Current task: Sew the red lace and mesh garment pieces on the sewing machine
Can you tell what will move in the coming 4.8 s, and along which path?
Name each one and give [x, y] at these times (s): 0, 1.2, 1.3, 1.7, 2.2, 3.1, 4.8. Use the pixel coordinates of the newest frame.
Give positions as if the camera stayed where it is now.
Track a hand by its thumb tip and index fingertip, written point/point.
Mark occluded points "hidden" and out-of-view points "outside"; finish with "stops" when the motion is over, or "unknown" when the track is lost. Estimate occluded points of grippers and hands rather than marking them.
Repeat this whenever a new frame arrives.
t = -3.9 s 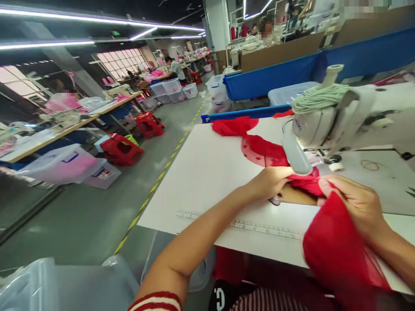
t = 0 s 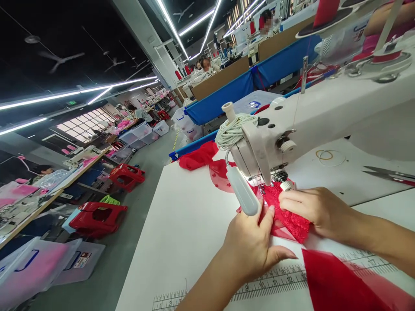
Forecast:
red lace and mesh garment: [289, 220] [286, 215] [286, 215] [286, 214] [286, 214] [286, 214] [285, 200]
left hand: [301, 261]/[272, 207] [295, 249]/[269, 205] [295, 249]/[269, 204] [295, 249]/[269, 203] [292, 246]/[269, 202] [299, 256]/[271, 204] [255, 202]/[267, 203]
right hand: [294, 205]/[297, 220] [296, 204]/[293, 215] [297, 203]/[291, 214] [299, 204]/[291, 213] [303, 204]/[287, 209] [300, 205]/[297, 214] unknown

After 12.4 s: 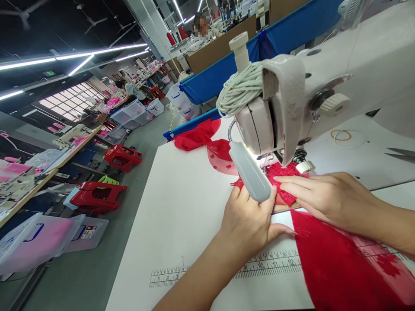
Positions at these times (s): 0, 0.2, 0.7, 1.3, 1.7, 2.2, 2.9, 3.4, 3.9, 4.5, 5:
red lace and mesh garment: [284, 192] [284, 193] [283, 188] [293, 199] [288, 193] [289, 205] stops
left hand: [301, 233]/[274, 188] [303, 233]/[273, 187] [296, 226]/[273, 188] [262, 188]/[276, 183] [273, 190]/[274, 195] [302, 226]/[280, 199] [321, 251]/[278, 189] [314, 238]/[274, 184] [322, 239]/[279, 184] [314, 232]/[277, 180] [305, 223]/[274, 185]
right hand: [297, 191]/[285, 193] [296, 191]/[281, 190] [295, 190]/[278, 188] [288, 184]/[283, 197] [288, 192]/[279, 191] [293, 189]/[292, 198] [298, 182]/[292, 191] [293, 180]/[285, 183] [303, 191]/[276, 188] [293, 189]/[276, 186] [295, 187]/[272, 184]

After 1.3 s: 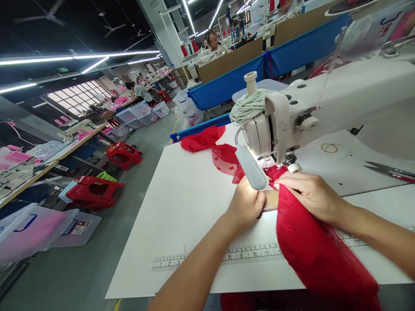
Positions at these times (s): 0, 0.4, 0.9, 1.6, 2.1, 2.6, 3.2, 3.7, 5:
red lace and mesh garment: [285, 197] [281, 193] [282, 201] [284, 204] [284, 204] [283, 203] [283, 203] [283, 203] [268, 195]
left hand: [260, 187]/[272, 183] [269, 189]/[269, 194] [290, 216]/[275, 197] [304, 235]/[274, 189] [300, 227]/[270, 184] [306, 227]/[274, 184] [301, 222]/[273, 180] [294, 217]/[271, 185] [233, 191]/[222, 186]
right hand: [281, 184]/[277, 196] [281, 191]/[274, 190] [286, 188]/[285, 197] [291, 184]/[285, 191] [286, 181]/[280, 184] [295, 191]/[272, 188] [286, 189]/[272, 187] [288, 188]/[268, 184] [291, 187]/[273, 191]

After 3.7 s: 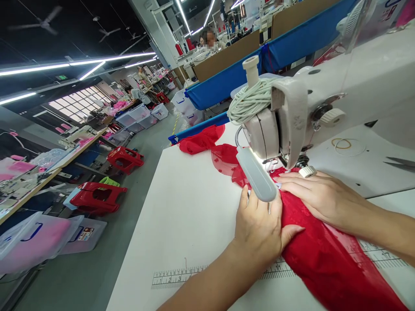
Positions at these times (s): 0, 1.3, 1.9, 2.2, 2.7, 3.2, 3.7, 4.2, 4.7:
red lace and mesh garment: [293, 210] [276, 200] [259, 207] [243, 211] [238, 235] [245, 227] [245, 225] [249, 224] [257, 218]
left hand: [308, 227]/[278, 189] [237, 195]/[224, 191] [187, 209]/[184, 211] [184, 217]/[197, 207] [191, 210]/[195, 206] [213, 197]/[213, 209] [209, 196]/[215, 197] [221, 182]/[218, 196] [214, 175]/[212, 182]
right hand: [298, 192]/[275, 188] [302, 191]/[282, 195] [306, 221]/[303, 236] [266, 288]/[259, 293] [241, 288]/[249, 261] [253, 245]/[265, 240] [258, 239]/[269, 250] [247, 261]/[266, 255] [244, 279]/[282, 266]

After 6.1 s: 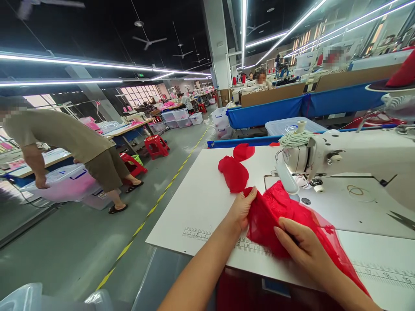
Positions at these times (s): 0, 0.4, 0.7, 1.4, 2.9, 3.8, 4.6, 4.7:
red lace and mesh garment: [276, 216] [275, 213] [273, 214] [275, 215] [282, 212] [308, 226] [308, 225] [316, 225]
left hand: [264, 184]/[255, 196] [262, 182]/[252, 195] [272, 195]/[265, 209] [272, 189]/[266, 197] [277, 187]/[264, 196] [262, 201]/[266, 195] [282, 228]/[280, 221] [281, 227]/[282, 222]
right hand: [272, 225]/[292, 245] [271, 233]/[288, 254] [266, 219]/[277, 226] [271, 214]/[285, 230] [272, 215]/[288, 235] [335, 262]/[325, 262] [334, 242]/[329, 248] [343, 237]/[338, 244]

